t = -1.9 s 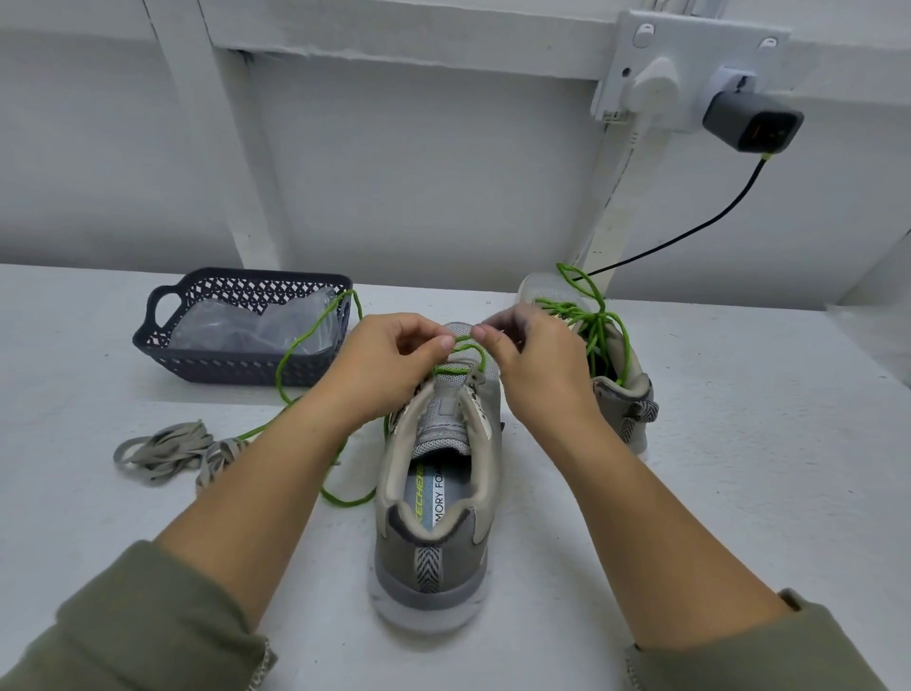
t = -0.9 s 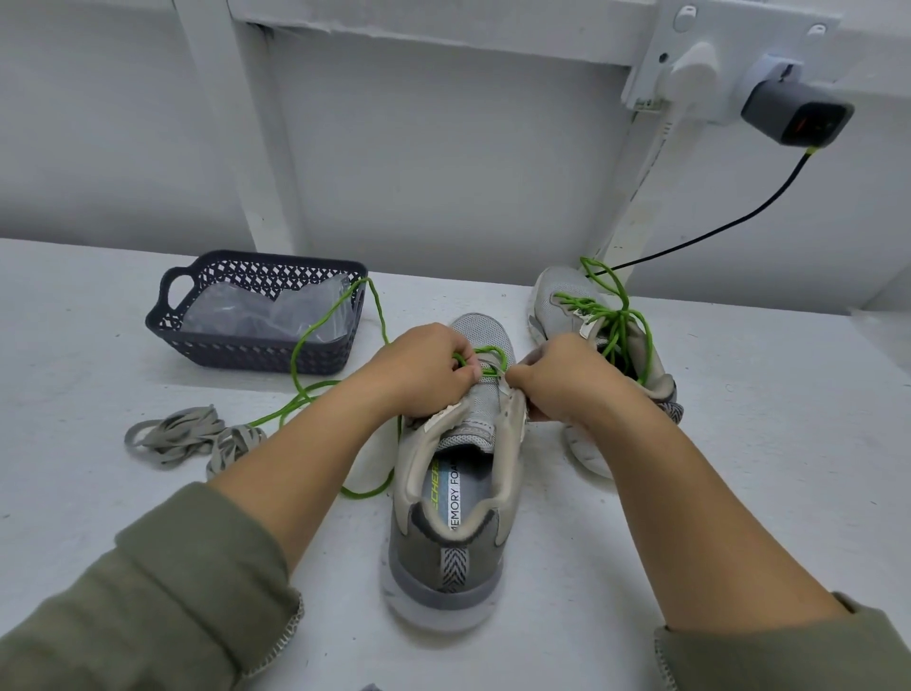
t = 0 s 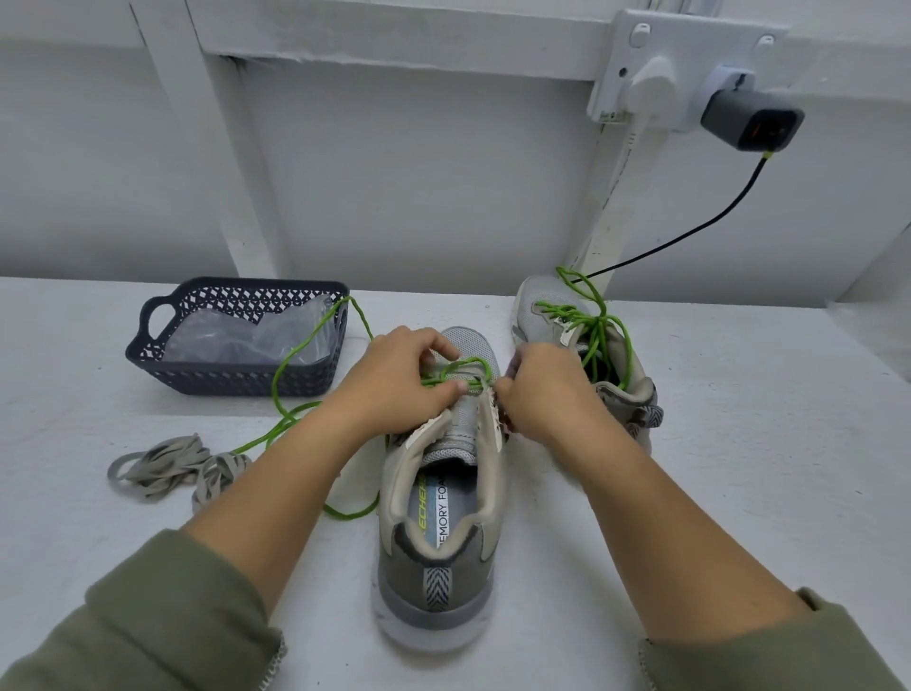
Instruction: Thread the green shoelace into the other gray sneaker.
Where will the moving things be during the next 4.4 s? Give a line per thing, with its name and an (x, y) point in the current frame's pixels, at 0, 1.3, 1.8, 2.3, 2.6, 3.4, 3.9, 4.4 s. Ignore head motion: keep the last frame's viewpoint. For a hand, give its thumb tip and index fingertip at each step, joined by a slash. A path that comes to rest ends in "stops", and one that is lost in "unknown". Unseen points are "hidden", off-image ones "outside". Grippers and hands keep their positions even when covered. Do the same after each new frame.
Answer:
left hand: (467, 384)/(460, 364) (450, 393)/(431, 342) (439, 391)/(413, 407) (418, 411)/(427, 412) stops
right hand: (508, 379)/(505, 382) (505, 386)/(500, 396) (534, 414)/(527, 423) (506, 389)/(500, 390) (515, 404)/(527, 415) (521, 407)/(527, 414) (503, 393)/(499, 399) (516, 404)/(525, 412)

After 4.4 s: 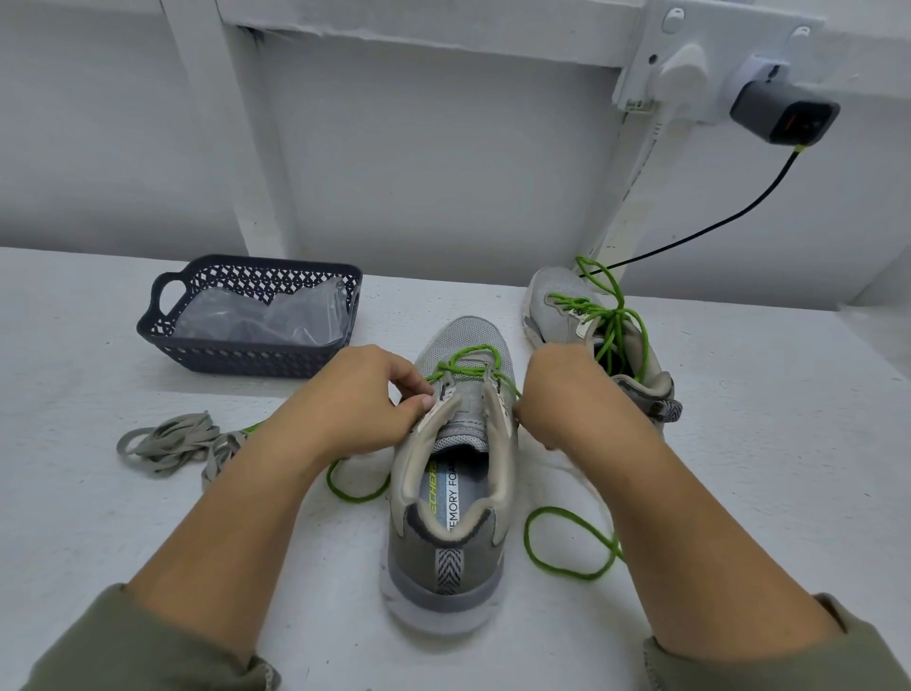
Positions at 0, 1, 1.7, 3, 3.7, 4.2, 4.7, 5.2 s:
green shoelace: (463, 368) (466, 365) (472, 362) (471, 362) (463, 358) (452, 359) (442, 364) (442, 363)
left hand: (432, 398)/(434, 399) (434, 359)/(425, 360) (479, 334)/(485, 337) (451, 325)/(460, 289) (454, 313)/(454, 310) (459, 398)/(436, 377) (441, 387)/(431, 401) (425, 375)/(438, 375)
right hand: (529, 395)/(539, 402) (511, 355)/(511, 353) (494, 336)/(494, 338) (503, 339)/(499, 342) (502, 320)/(496, 352) (476, 342)/(474, 341) (452, 373)/(453, 374) (442, 378)/(444, 374)

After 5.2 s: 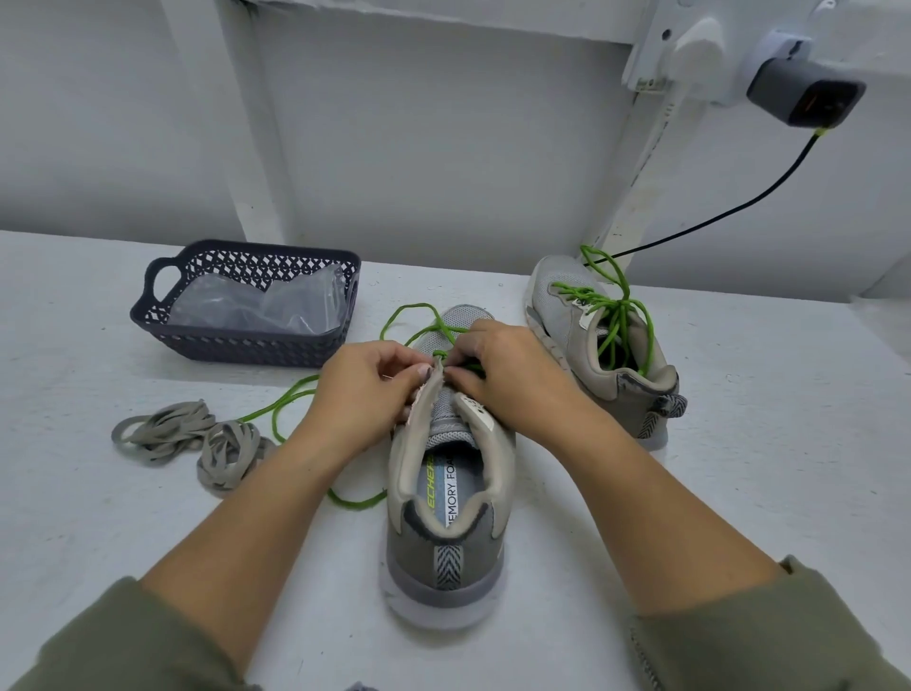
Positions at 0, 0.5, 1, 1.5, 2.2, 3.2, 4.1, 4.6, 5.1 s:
left hand: (424, 366)/(436, 365) (428, 364)/(429, 356) (425, 366)/(426, 362) (396, 362)/(393, 371) (410, 364)/(418, 332) (332, 355)/(329, 384) (379, 377)/(374, 391) (385, 400)/(370, 421) (404, 380)/(410, 380)
right hand: (441, 369)/(443, 365) (480, 350)/(477, 338) (509, 361)/(505, 346) (525, 337)/(516, 325) (499, 329)/(499, 325) (516, 348)/(507, 339) (505, 348)/(508, 341) (493, 351)/(493, 342) (498, 358)/(495, 351)

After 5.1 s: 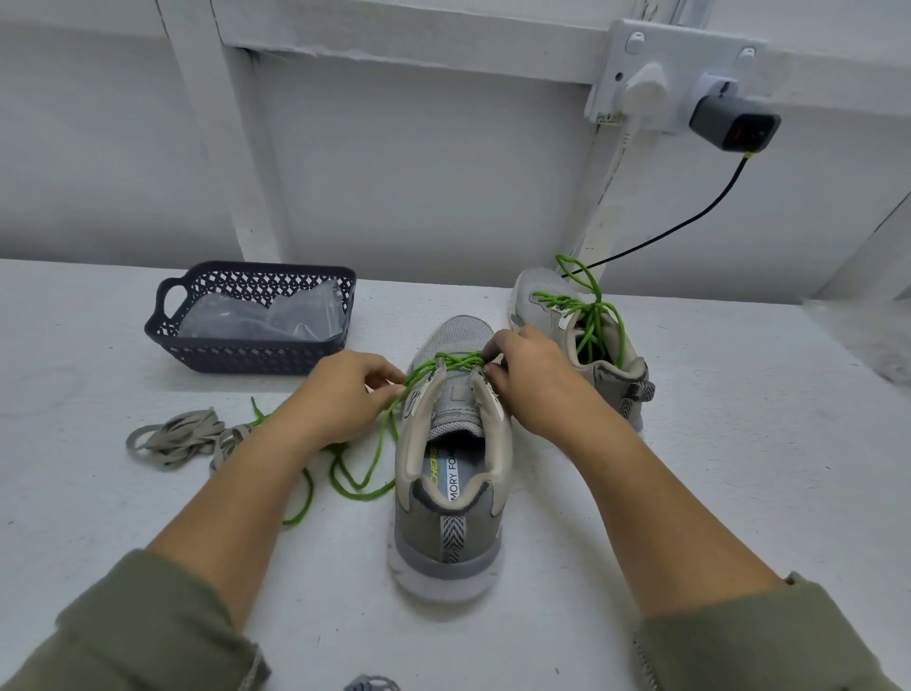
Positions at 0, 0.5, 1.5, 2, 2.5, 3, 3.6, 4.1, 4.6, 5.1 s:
left hand: (402, 382)/(407, 382) (349, 295)/(371, 299) (444, 368)/(448, 354) (395, 347)/(395, 347) (443, 332)/(446, 322) (417, 322)/(429, 317) (339, 306)/(335, 284) (365, 315)/(362, 275) (406, 320)/(404, 275) (435, 328)/(439, 292)
right hand: (487, 359)/(484, 353) (491, 357)/(483, 349) (439, 331)/(444, 355) (482, 293)/(482, 329) (463, 299)/(484, 334) (455, 299)/(472, 331) (473, 299)/(490, 327) (466, 296)/(476, 322) (475, 302)/(482, 329) (461, 327)/(473, 320)

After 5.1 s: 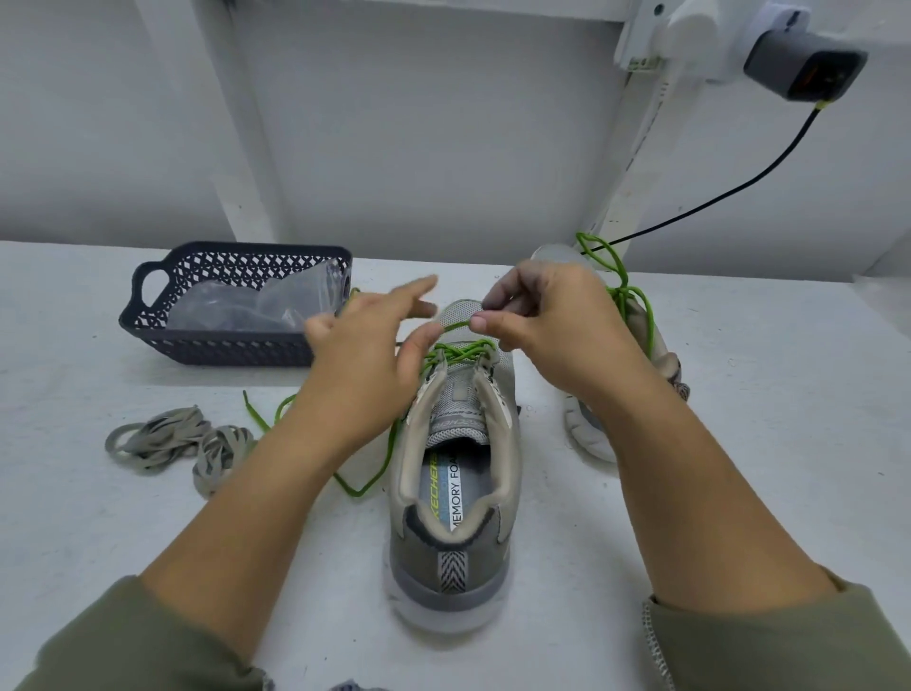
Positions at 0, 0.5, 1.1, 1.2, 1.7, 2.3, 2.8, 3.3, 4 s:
green shoelace: (455, 350) (461, 351) (474, 354) (475, 354) (480, 353) (478, 353) (461, 359) stops
left hand: (435, 320)/(440, 277) (451, 349)/(449, 359) (470, 356)/(464, 367) (470, 353)/(464, 366) (474, 362)/(469, 376) (486, 358)/(477, 372) (450, 373)/(434, 333) (451, 374)/(446, 345) (449, 377)/(445, 342)
right hand: (465, 319)/(479, 312) (463, 345)/(509, 384) (507, 369)/(513, 401) (509, 369)/(512, 399) (496, 362)/(501, 378) (498, 358)/(496, 371) (542, 399)/(535, 412) (526, 365)/(515, 356) (553, 406)/(549, 417)

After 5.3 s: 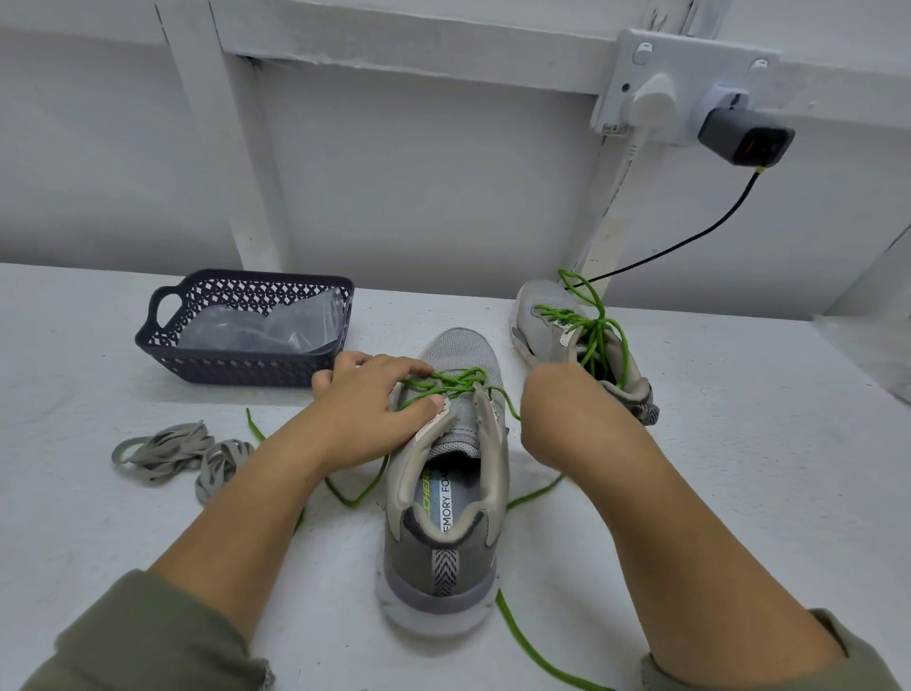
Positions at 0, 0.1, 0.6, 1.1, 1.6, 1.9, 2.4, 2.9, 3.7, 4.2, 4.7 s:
green shoelace: (453, 382) (453, 382) (452, 382) (452, 382) (458, 382) (463, 383) (450, 375) (463, 364) (452, 364) (454, 363) (437, 367)
left hand: (442, 398)/(439, 366) (441, 396)/(438, 366) (440, 396)/(438, 368) (441, 397)/(437, 369) (443, 397)/(437, 369) (438, 396)/(441, 373) (393, 372)/(387, 392) (481, 364)/(489, 365) (398, 312)/(397, 324) (423, 338)/(421, 304) (398, 308)/(389, 311)
right hand: (538, 410)/(538, 418) (508, 390)/(493, 383) (546, 405)/(540, 411) (520, 394)/(513, 409) (545, 417)/(543, 417) (522, 402)/(513, 405) (498, 393)/(482, 387) (472, 324)/(501, 358) (488, 314)/(521, 363) (477, 318)/(507, 365) (465, 369)/(515, 390)

